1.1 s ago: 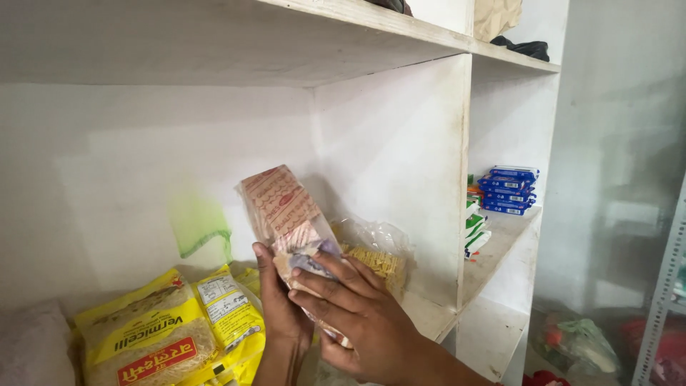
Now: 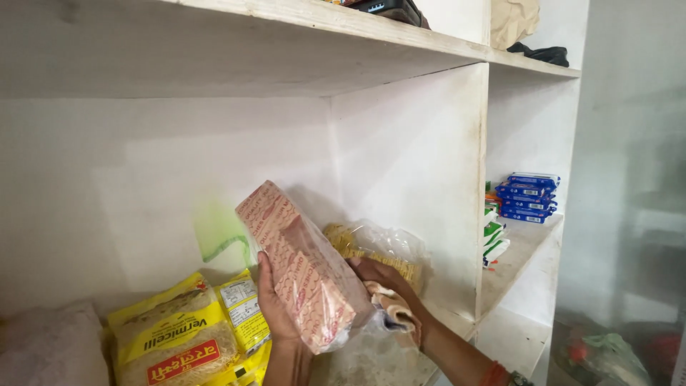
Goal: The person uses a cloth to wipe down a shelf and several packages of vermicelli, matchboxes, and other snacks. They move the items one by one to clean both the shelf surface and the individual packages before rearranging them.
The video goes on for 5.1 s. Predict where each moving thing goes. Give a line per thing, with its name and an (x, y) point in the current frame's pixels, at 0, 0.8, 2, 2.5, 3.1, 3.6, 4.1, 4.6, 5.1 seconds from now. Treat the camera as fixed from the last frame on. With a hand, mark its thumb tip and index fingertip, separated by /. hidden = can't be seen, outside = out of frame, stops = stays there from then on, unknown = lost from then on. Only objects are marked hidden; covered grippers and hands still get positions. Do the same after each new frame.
pink matchbox pack in clear plastic wrap: (302, 268) (310, 277) (313, 272) (310, 271) (314, 270) (318, 273) stops
brown and white patterned cloth: (392, 311) (355, 316) (366, 340) (356, 363) (347, 367) (351, 370) (351, 369) (371, 367) (371, 367)
left hand: (261, 255)/(287, 233) (258, 237)/(288, 215) (291, 254)/(266, 231) (300, 258)/(270, 236) (310, 259)/(274, 236) (314, 262)/(273, 239) (318, 262)/(279, 240) (317, 265)/(282, 238) (297, 260)/(254, 252)
right hand: (363, 260)/(347, 260) (322, 288)/(324, 224) (379, 304)/(366, 279) (344, 321)/(353, 304) (365, 325)/(369, 309) (371, 319)/(375, 308) (360, 313)/(367, 301) (376, 306)/(371, 312) (375, 317)/(375, 321)

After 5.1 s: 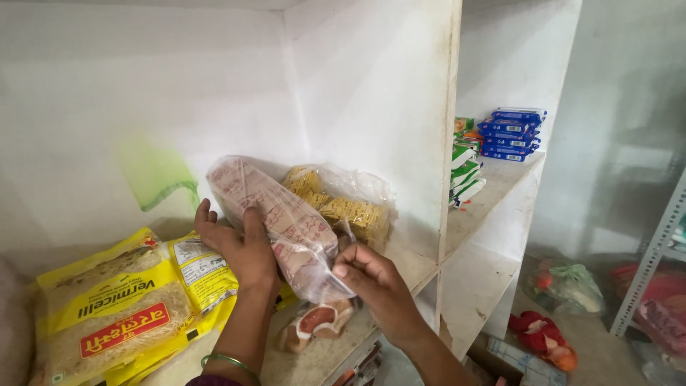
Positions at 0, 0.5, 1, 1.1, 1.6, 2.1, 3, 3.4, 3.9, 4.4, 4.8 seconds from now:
pink matchbox pack in clear plastic wrap: (279, 223) (289, 217) (297, 220) (296, 218) (293, 221) (299, 229) (304, 237) (305, 239) (288, 234) stops
left hand: (253, 210)/(203, 203) (291, 199)/(243, 189) (343, 246)/(334, 196) (335, 244)/(327, 200) (338, 257)/(327, 215) (343, 285)/(338, 262) (343, 278)/(348, 275) (326, 285)/(324, 267) (362, 252)/(354, 232) (356, 246)/(352, 234) (358, 243)/(354, 235)
right hand: (338, 271)/(339, 274) (348, 259)/(349, 255) (368, 255)/(378, 249) (368, 255)/(377, 247) (349, 247)/(349, 244) (362, 258)/(361, 255) (368, 271)/(367, 260) (356, 267)/(358, 277) (349, 289)/(341, 264) (348, 287)/(374, 289) (350, 289)/(377, 298)

